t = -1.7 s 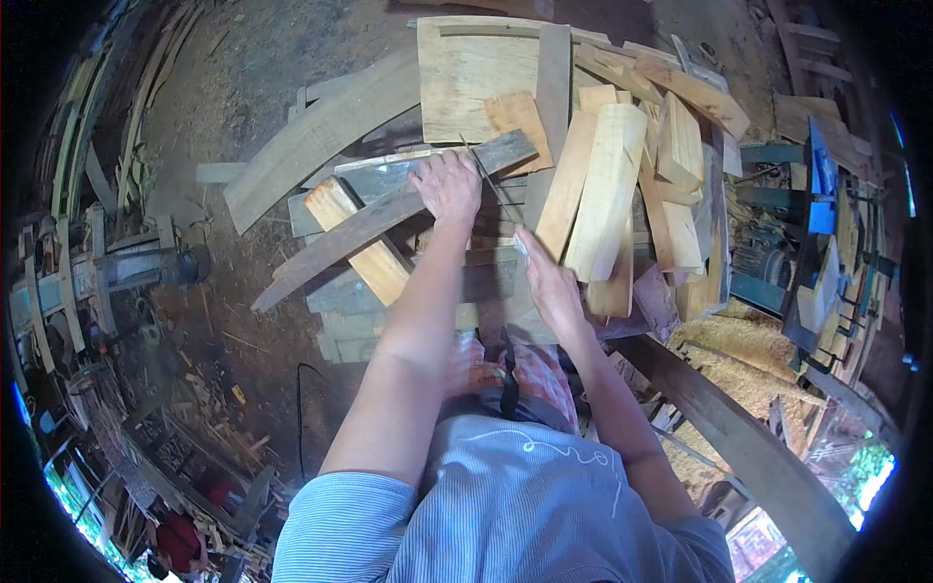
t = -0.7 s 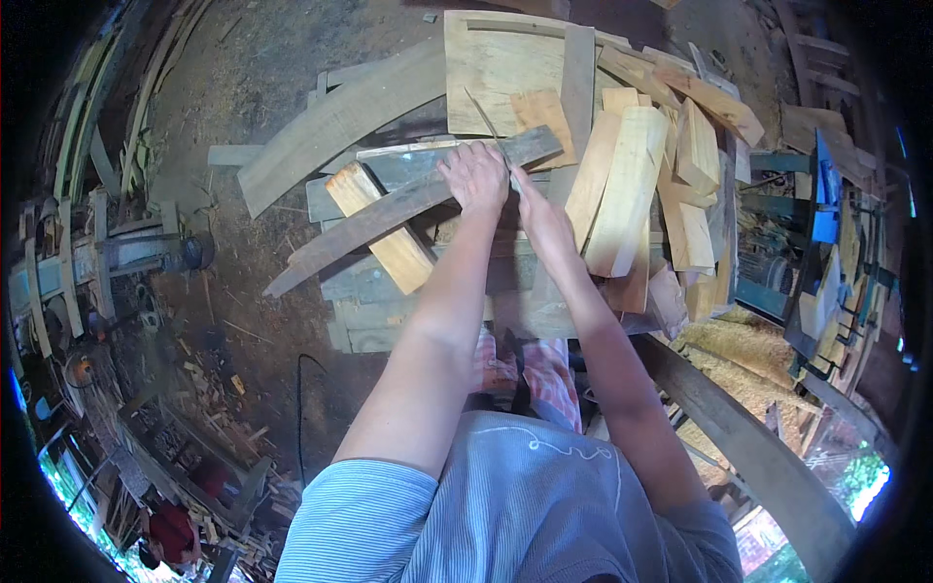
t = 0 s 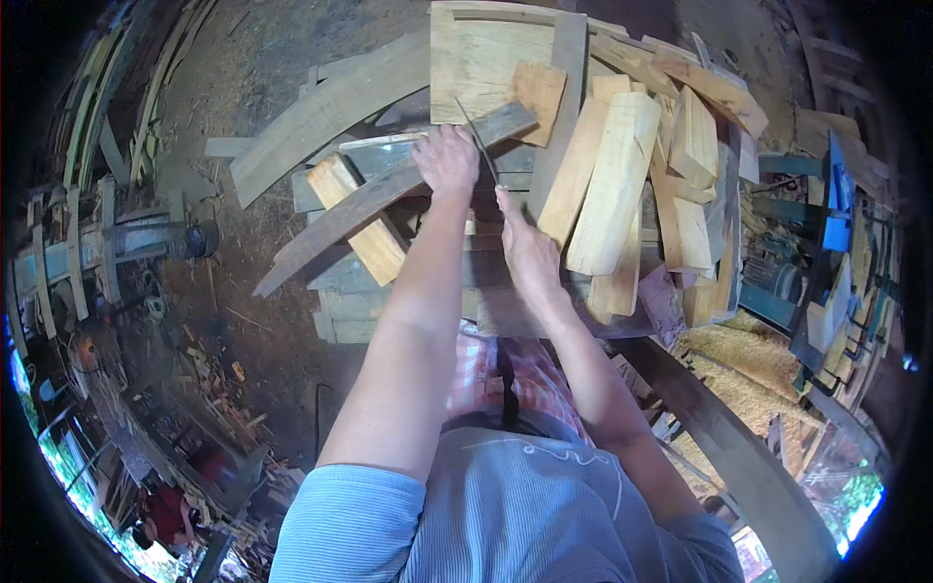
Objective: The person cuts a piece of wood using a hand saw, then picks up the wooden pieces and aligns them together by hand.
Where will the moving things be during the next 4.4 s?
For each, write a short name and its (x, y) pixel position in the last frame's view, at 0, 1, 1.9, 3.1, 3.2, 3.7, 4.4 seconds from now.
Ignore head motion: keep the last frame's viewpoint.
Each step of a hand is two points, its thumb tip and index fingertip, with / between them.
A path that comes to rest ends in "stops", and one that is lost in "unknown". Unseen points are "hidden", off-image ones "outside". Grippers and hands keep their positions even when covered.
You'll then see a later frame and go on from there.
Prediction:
hand saw with white-wrapped handle: (487, 159) (489, 173) (478, 128) (490, 124) (487, 169) (489, 157) (492, 171)
right hand: (511, 229)/(505, 195) (510, 221)/(501, 188) (505, 183)/(499, 153) (507, 192)/(500, 154) (511, 229)/(502, 191) stops

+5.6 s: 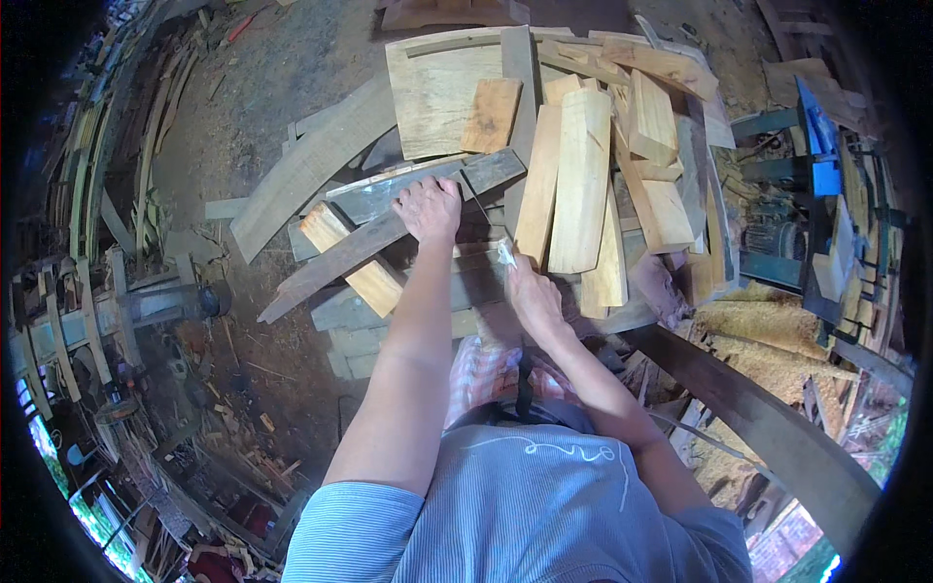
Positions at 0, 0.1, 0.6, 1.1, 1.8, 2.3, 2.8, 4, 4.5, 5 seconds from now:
hand saw with white-wrapped handle: (488, 220) (486, 209) (475, 183) (481, 213) (475, 195) (478, 188) (472, 169) (486, 162) (491, 185) (499, 199)
right hand: (511, 269)/(518, 263) (505, 249)/(512, 243) (496, 231)/(503, 231) (505, 258)/(511, 254) (499, 240)/(506, 239) (499, 234)/(506, 231) (495, 217)/(501, 218) (510, 206)/(515, 200) (517, 236)/(519, 227) (524, 252)/(531, 250)

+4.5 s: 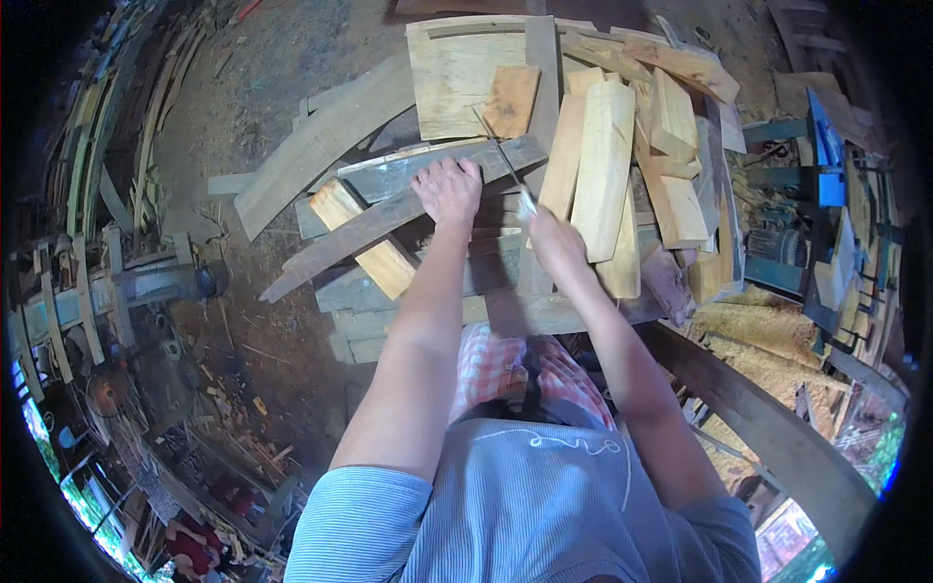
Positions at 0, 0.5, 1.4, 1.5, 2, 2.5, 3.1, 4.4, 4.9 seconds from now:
hand saw with white-wrapped handle: (510, 169) (517, 184) (513, 153) (511, 161) (512, 177) (505, 148) (520, 184) (502, 141) (508, 162)
right hand: (535, 222)/(536, 214) (541, 239)/(547, 237) (539, 203)/(545, 202) (540, 213)/(544, 208) (540, 229)/(546, 229) (531, 197)/(534, 191) (544, 231)/(549, 229) (530, 191)/(537, 189) (533, 208)/(539, 203)

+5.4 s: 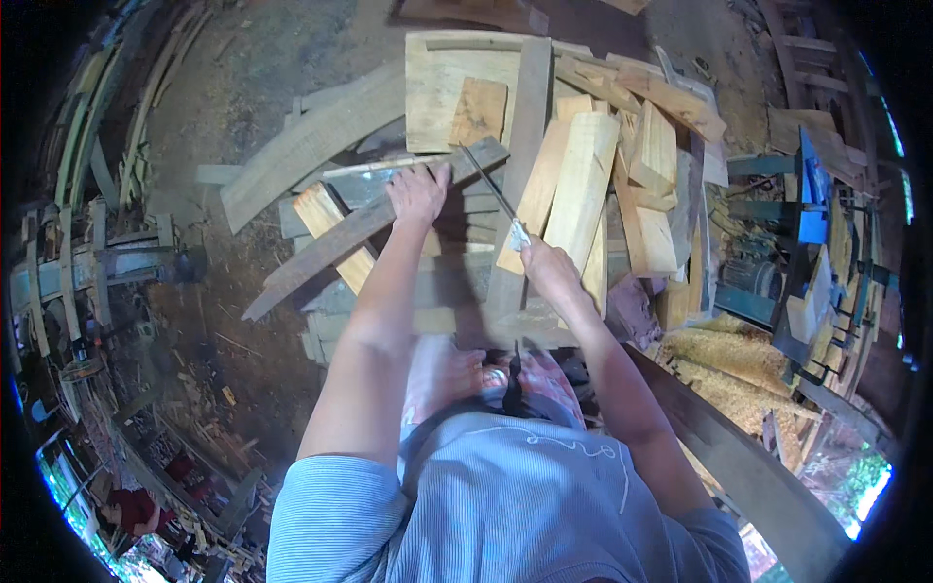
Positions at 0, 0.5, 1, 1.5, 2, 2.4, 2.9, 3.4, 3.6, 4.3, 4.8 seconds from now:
hand saw with white-wrapped handle: (497, 194) (465, 211) (443, 218) (450, 217) (444, 186) (438, 176) (450, 205) (448, 191) (445, 195) (442, 181) (447, 202)
long dark curved wooden plank: (370, 219) (324, 232) (324, 238) (322, 237) (328, 234) (326, 234) (327, 236) (327, 234) (327, 238) (331, 234) (322, 240)
left hand: (445, 173)/(419, 170) (375, 220)/(372, 184) (411, 201)/(394, 167) (404, 194)/(395, 172) (415, 193)/(404, 171) (415, 188)/(405, 169) (407, 192)/(396, 171) (411, 190)/(402, 168) (409, 193)/(399, 171) (415, 189)/(406, 169) (406, 192)/(397, 174)
right hand: (527, 247)/(530, 245) (497, 268)/(503, 265) (475, 272)/(482, 265) (476, 273)/(481, 271) (473, 234)/(476, 237) (464, 225)/(469, 224) (476, 253)/(480, 251) (469, 238)/(473, 232) (468, 244)/(472, 239) (463, 230)/(469, 227) (470, 257)/(475, 253)

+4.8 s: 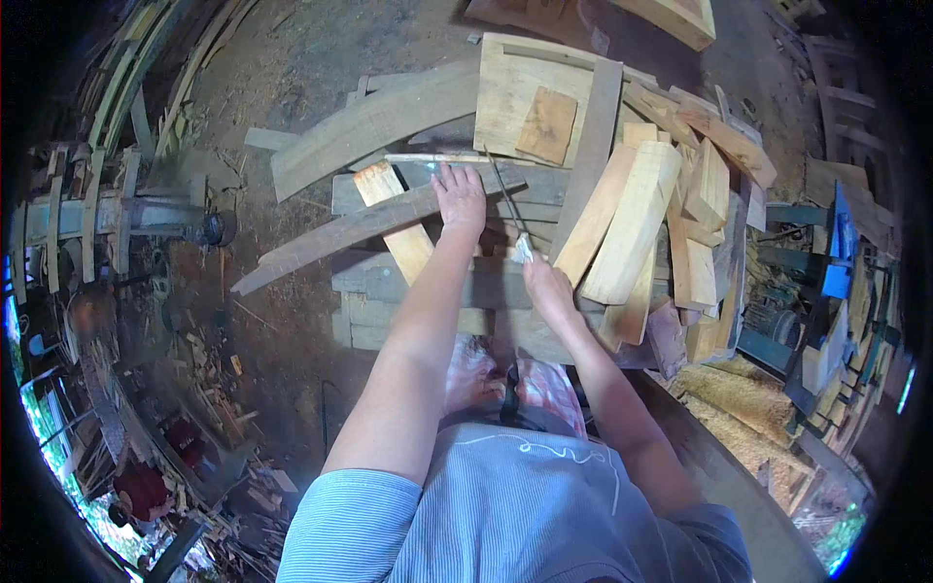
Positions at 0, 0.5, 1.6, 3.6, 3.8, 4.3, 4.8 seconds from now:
hand saw with white-wrapped handle: (510, 204) (507, 179) (509, 185) (511, 184) (513, 208) (511, 190) (508, 180)
right hand: (525, 261)/(529, 258) (525, 228)/(529, 226) (527, 235)/(530, 237) (529, 248)/(532, 245) (529, 271)/(534, 267) (526, 242)/(530, 243) (524, 232)/(528, 234)

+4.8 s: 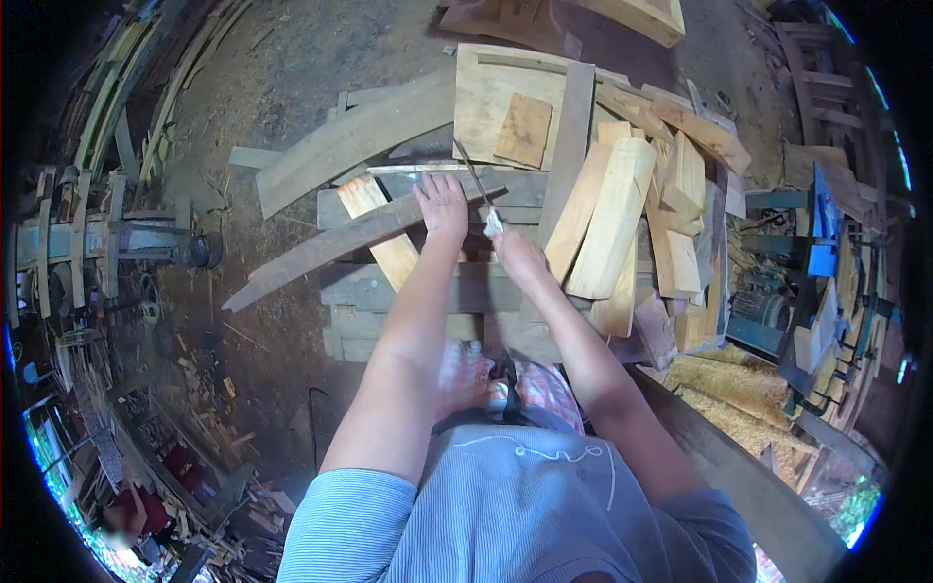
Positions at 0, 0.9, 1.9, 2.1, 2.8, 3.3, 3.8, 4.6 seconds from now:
hand saw with white-wrapped handle: (480, 187) (485, 213) (482, 176) (484, 205) (486, 211) (486, 204) (481, 182) (476, 176)
right hand: (499, 236)/(504, 238) (503, 261)/(507, 260) (501, 221)/(506, 227) (503, 261)/(506, 258) (504, 257)/(510, 264) (507, 262)/(512, 268) (501, 234)/(506, 234) (502, 219)/(505, 222)

